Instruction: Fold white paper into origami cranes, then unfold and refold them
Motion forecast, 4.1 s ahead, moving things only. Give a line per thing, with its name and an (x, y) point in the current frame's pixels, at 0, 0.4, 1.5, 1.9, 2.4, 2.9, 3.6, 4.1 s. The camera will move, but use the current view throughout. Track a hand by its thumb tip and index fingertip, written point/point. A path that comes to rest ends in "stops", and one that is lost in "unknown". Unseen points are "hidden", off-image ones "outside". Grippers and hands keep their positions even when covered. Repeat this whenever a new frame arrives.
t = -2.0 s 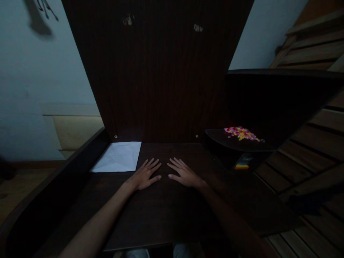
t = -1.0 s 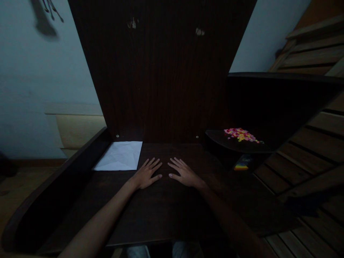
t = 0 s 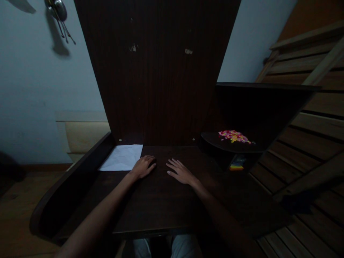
white creased paper sheet: (123, 157) (123, 157) (123, 158) (123, 158) (123, 157) (128, 152) (164, 149) (161, 155)
left hand: (156, 164)/(156, 159) (141, 156)/(137, 154) (139, 157)/(139, 156) (139, 158)/(141, 156) (139, 157)/(140, 157) (141, 146)/(141, 146) (148, 147)/(148, 148) (146, 155)/(146, 157)

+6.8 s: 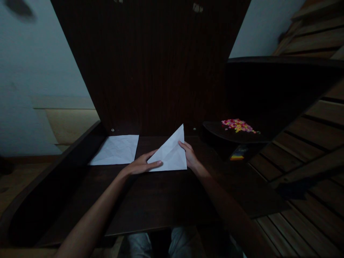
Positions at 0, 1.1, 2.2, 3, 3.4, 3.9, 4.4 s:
white creased paper sheet: (169, 153) (160, 149) (163, 156) (166, 156) (167, 158) (162, 150) (166, 156)
left hand: (161, 163)/(163, 150) (155, 151)/(154, 142) (161, 156)/(160, 153) (161, 156)/(162, 156) (156, 154)/(160, 150) (158, 153)/(154, 143) (169, 161)/(169, 163)
right hand: (178, 143)/(176, 142) (171, 150)/(171, 143) (175, 145)/(177, 145) (166, 156)/(166, 151) (170, 154)/(167, 150) (168, 156)/(168, 145) (165, 155)/(165, 155)

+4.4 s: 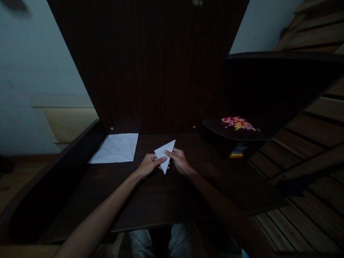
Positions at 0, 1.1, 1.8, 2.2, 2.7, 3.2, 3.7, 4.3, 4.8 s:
left hand: (168, 159)/(168, 161) (168, 163)/(164, 148) (169, 166)/(163, 146) (170, 166)/(161, 145) (164, 158)/(152, 139) (160, 152)/(153, 143) (161, 153)/(155, 144) (158, 150)/(154, 144) (162, 154)/(158, 146)
right hand: (164, 153)/(165, 153) (170, 146)/(166, 148) (178, 140)/(173, 140) (185, 137)/(175, 139) (181, 140)/(176, 141) (176, 142)/(172, 142) (169, 147)/(170, 151) (166, 151)/(167, 155) (168, 150)/(169, 153)

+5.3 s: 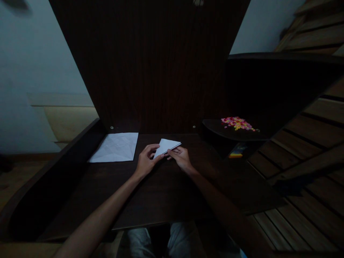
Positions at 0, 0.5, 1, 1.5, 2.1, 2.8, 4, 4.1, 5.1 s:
white creased paper sheet: (166, 147) (160, 145) (160, 143) (161, 143) (162, 141) (163, 142) (158, 146) (160, 147) (167, 152)
left hand: (164, 155)/(161, 148) (158, 150)/(156, 145) (156, 149)/(148, 147) (162, 156)/(156, 143) (162, 154)/(159, 146) (159, 150)/(156, 146) (149, 144)/(144, 149) (150, 144)/(146, 148) (168, 162)/(164, 148)
right hand: (168, 151)/(168, 149) (169, 147)/(170, 150) (169, 148)/(169, 151) (170, 147)/(170, 149) (169, 148)/(168, 149) (166, 151)/(168, 152) (174, 148)/(169, 152) (174, 147)/(170, 152) (166, 153)/(167, 152)

